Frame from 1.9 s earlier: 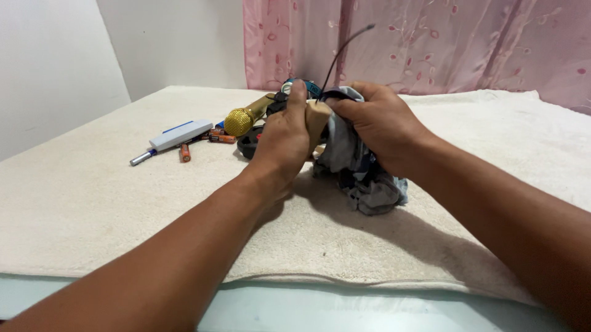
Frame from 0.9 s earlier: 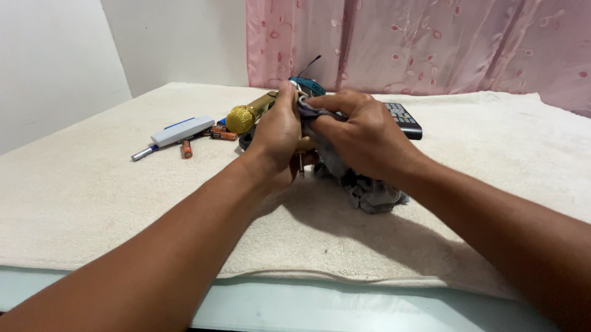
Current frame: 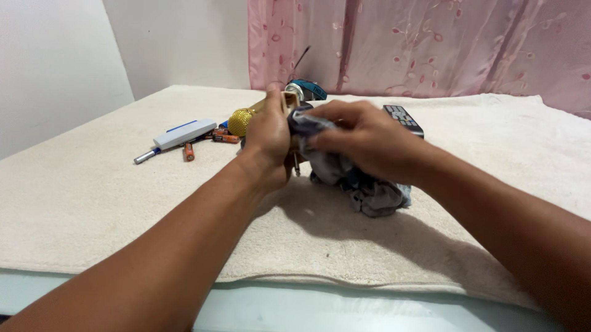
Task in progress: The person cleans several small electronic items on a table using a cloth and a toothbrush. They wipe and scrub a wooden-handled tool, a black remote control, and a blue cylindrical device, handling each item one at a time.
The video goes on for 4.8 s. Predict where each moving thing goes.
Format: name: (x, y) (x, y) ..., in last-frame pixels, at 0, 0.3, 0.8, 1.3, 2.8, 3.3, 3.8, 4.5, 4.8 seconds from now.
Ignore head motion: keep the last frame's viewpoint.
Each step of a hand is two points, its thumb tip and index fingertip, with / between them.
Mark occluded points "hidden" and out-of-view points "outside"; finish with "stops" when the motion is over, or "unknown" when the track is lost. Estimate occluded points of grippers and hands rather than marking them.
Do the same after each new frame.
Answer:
tan wireless receiver with antenna: (290, 115) (292, 119) (299, 125) hidden (298, 89) (295, 98) (297, 96) (286, 94) (299, 93)
blue and grey patterned cloth: (356, 179) (353, 181) (356, 166) (341, 178) (354, 177) (358, 185) (358, 179) (356, 161) (358, 171)
left hand: (270, 86)/(301, 101) (281, 90)/(314, 112) (283, 100)/(302, 120) (296, 102)/(311, 127) (301, 80)/(308, 88) (302, 89)/(294, 102) (306, 87)/(303, 96) (292, 83)/(294, 94) (313, 88)/(305, 94)
right hand: (319, 145)/(305, 131) (307, 145)/(304, 133) (331, 98)/(319, 108) (310, 127)/(315, 130) (322, 120)/(317, 141) (318, 125)/(326, 140) (317, 122)/(314, 144) (341, 101)/(324, 114) (333, 114)/(324, 126)

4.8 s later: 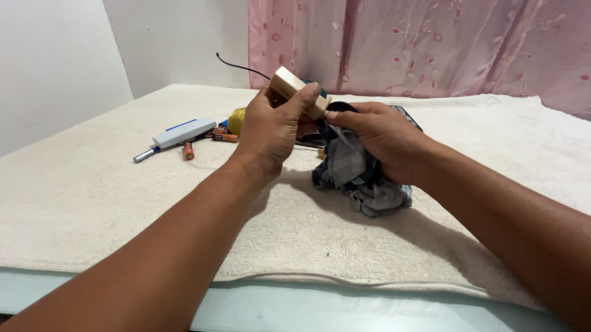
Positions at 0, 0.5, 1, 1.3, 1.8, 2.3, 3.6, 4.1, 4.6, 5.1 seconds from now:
tan wireless receiver with antenna: (299, 91) (296, 84) (275, 95) (292, 111) (312, 118) (314, 147) (302, 158) hidden hidden hidden
tan battery cover: (320, 154) (320, 154) (320, 154) (320, 154) (320, 154) (320, 154) (305, 92) (314, 110) (315, 113) (320, 112)
blue and grey patterned cloth: (358, 170) (358, 169) (374, 162) (380, 166) (381, 178) (380, 187) (375, 184) (416, 171) (400, 176) (400, 176)
white and orange toothbrush: hidden hidden (425, 168) (425, 168) (425, 168) hidden (341, 132) (386, 110) (350, 107) (400, 64)
left hand: (314, 87)/(305, 93) (306, 85)/(311, 83) (282, 83)/(290, 98) (282, 103)/(304, 106) (319, 120)/(319, 142) (321, 147)/(305, 139) (307, 82)/(318, 98) (313, 105)/(323, 114) (315, 114)/(326, 109) (323, 123)/(329, 107)
right hand: (333, 113)/(324, 125) (332, 106)/(317, 122) (367, 78)/(364, 95) (377, 102)/(380, 106) (362, 157)/(360, 141) (343, 157)/(347, 147) (336, 149)/(336, 142) (393, 121)/(397, 130) (348, 114)/(348, 123) (414, 49)/(392, 51)

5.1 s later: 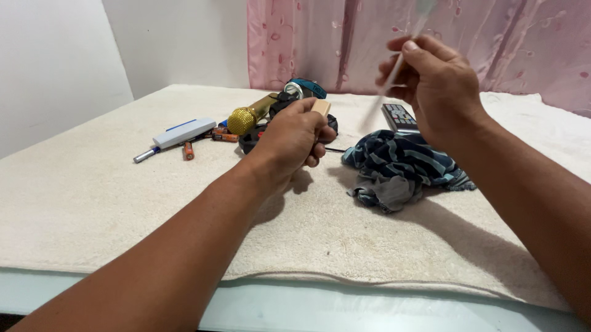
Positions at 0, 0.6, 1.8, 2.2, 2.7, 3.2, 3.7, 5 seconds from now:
tan battery cover: (319, 111) (312, 107) (328, 117) (323, 111) (323, 112) (329, 119) stops
white and orange toothbrush: (399, 63) (328, 118) (354, 108) (396, 87) (363, 78) (339, 111) (338, 110) (343, 107)
left hand: (322, 122)/(329, 106) (329, 123)/(329, 112) (337, 121)/(338, 122) (331, 115)/(332, 108) (333, 116)/(333, 110) (337, 124)/(343, 120) (339, 123)/(342, 117) (342, 127)/(347, 122)
right hand: (413, 47)/(391, 50) (334, 120)/(337, 141) (359, 105)/(358, 113) (390, 77)/(376, 94) (365, 80)/(348, 88) (345, 104)/(358, 128) (345, 104)/(350, 101) (349, 99)/(355, 101)

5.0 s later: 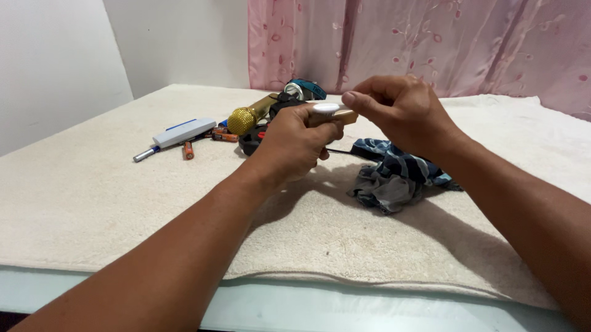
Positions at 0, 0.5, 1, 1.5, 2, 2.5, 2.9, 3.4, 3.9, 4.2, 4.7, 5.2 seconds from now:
tan battery cover: (333, 117) (331, 121) (325, 123) (328, 119) (333, 117) (332, 117) (320, 101) (313, 103) (308, 106) (309, 99) (327, 108) (315, 106)
white and orange toothbrush: (344, 107) (339, 113) (338, 118) (337, 115) (342, 107) (341, 109) (369, 86) (332, 103) (339, 104) (331, 113) (368, 94) (352, 93)
left hand: (342, 127)/(347, 122) (343, 130)/(344, 131) (341, 129)/(343, 130) (340, 126)/(341, 124) (342, 128)/(343, 125) (340, 127)/(344, 123) (316, 95)/(333, 105) (299, 102)/(324, 107) (296, 105)/(316, 114) (293, 104)/(308, 109) (332, 114)/(335, 124) (313, 108)/(323, 106)
right hand: (349, 99)/(355, 102) (345, 106)/(350, 113) (345, 110)/(347, 114) (346, 106)/(350, 111) (350, 101)/(353, 108) (347, 103)/(353, 110) (375, 79)/(371, 97) (336, 100)/(330, 115) (348, 102)/(346, 119) (335, 111)/(340, 138) (350, 103)/(341, 110) (355, 92)/(346, 111)

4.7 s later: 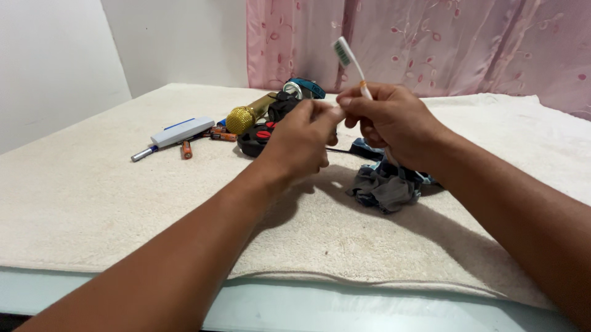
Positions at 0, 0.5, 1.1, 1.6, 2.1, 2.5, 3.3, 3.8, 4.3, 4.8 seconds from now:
tan battery cover: (325, 107) (314, 105) (303, 101) (316, 107) (333, 120) (333, 118) (318, 107) (322, 103) (322, 108) (324, 117)
white and orange toothbrush: (367, 92) (350, 92) (348, 98) (356, 94) (346, 112) (349, 111) (351, 110) (348, 107) (338, 114) (338, 115)
left hand: (331, 113)/(334, 123) (312, 107)/(322, 105) (303, 101)/(313, 98) (316, 110)/(327, 104) (328, 123)/(344, 115) (322, 124)/(340, 113) (300, 100)/(321, 114) (303, 102)/(324, 115) (305, 104)/(316, 125) (311, 104)/(320, 123)
right hand: (348, 101)/(340, 109) (354, 91)/(345, 110) (352, 98)/(348, 125) (368, 88)/(360, 104) (345, 95)/(343, 105) (351, 96)/(350, 112) (355, 100)/(360, 112) (351, 96)/(362, 98) (337, 101)/(345, 97) (341, 102)/(345, 105)

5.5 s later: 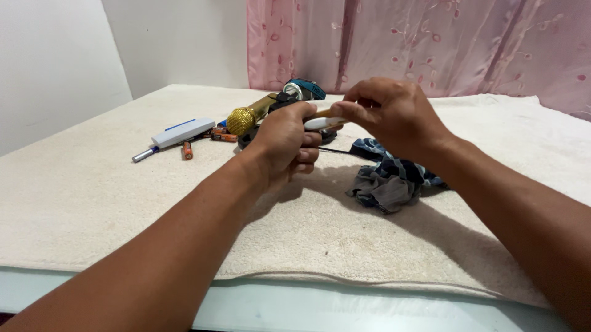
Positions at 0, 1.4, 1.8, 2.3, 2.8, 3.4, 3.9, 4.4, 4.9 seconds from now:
tan battery cover: (323, 116) (320, 112) (323, 115) (328, 115) (319, 106) (314, 111) (314, 107) (315, 103) (320, 107)
blue and grey patterned cloth: (393, 177) (393, 177) (393, 177) (393, 177) (393, 177) (393, 177) (393, 177) (393, 177) (407, 156)
white and orange toothbrush: (339, 120) (364, 100) (341, 119) (339, 115) (372, 90) (344, 102) (347, 120) (359, 167) (359, 167)
left hand: (311, 108)/(313, 128) (304, 100)/(318, 117) (312, 104)/(316, 124) (314, 104)/(318, 126) (301, 102)/(325, 120) (329, 112)/(339, 122) (311, 100)/(332, 109) (316, 108)/(327, 123) (337, 113)/(335, 110)
right hand: (338, 107)/(344, 107) (364, 88)/(371, 97) (343, 106)/(343, 110) (340, 102)/(347, 104) (377, 74)/(385, 107) (347, 92)/(356, 114) (353, 112)/(355, 129) (366, 130)/(362, 124) (400, 104)/(398, 107)

